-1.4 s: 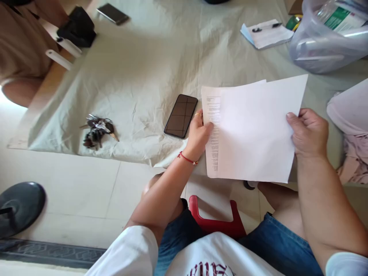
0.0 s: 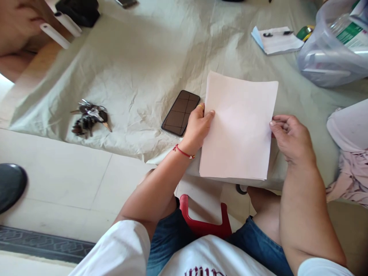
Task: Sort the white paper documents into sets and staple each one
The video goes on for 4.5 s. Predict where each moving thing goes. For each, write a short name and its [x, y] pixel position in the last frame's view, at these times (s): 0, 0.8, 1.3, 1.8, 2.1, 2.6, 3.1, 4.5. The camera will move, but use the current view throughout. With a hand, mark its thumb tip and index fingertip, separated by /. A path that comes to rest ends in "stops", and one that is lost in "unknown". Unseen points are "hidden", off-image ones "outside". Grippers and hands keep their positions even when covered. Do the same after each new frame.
stack of white paper documents: [238, 127] [250, 106] [290, 49] [294, 58] [292, 56] [286, 61] [280, 63] [242, 95]
left hand: [215, 111]/[212, 111] [229, 106]/[220, 97] [237, 113]/[226, 111] [237, 137]/[224, 122] [233, 134]/[224, 119] [230, 138]/[223, 129] [231, 129]/[222, 122] [232, 130]/[225, 122]

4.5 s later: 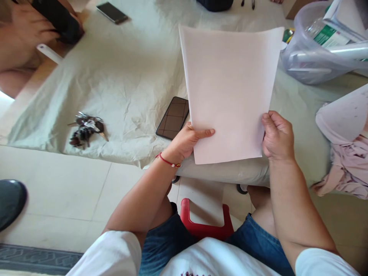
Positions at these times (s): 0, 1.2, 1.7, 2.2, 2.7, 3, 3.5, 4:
stack of white paper documents: [229, 98] [238, 143] [242, 156] [239, 156] [239, 157] [238, 157] [240, 153] [239, 156]
left hand: [221, 131]/[216, 124] [222, 116]/[218, 130] [234, 130]/[219, 146] [229, 130]/[219, 145] [232, 130]/[215, 145] [229, 129]/[212, 145] [220, 124]/[215, 135] [220, 115]/[212, 112]
right hand: [262, 113]/[257, 120] [265, 127]/[265, 133] [274, 121]/[267, 114] [271, 125]/[260, 118] [271, 125]/[262, 119] [274, 121]/[269, 119] [272, 118]/[274, 131] [261, 123]/[259, 131]

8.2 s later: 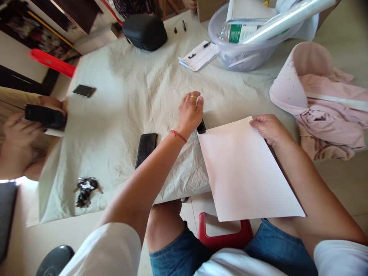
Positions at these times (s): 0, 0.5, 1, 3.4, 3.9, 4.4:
stack of white paper documents: [246, 169] [252, 180] [260, 194] [192, 141] stops
left hand: [201, 99]/[202, 97] [211, 108]/[209, 104] [206, 101]/[205, 105] [168, 130]/[172, 136] stops

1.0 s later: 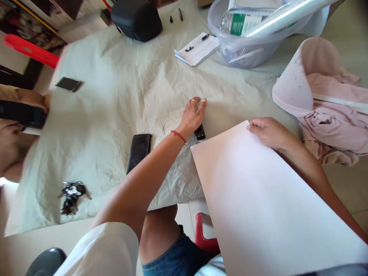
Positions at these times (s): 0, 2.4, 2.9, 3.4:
stack of white paper documents: [262, 203] [189, 146] stops
left hand: [204, 100]/[203, 104] [162, 134]/[168, 140] stops

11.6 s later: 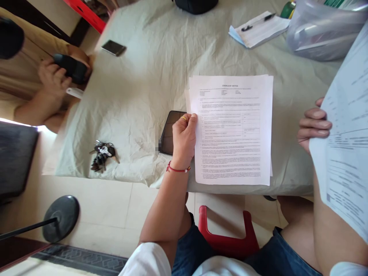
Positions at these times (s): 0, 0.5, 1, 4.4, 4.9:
loose bunch of white sheets: [344, 134] [325, 132] [307, 130] hidden hidden

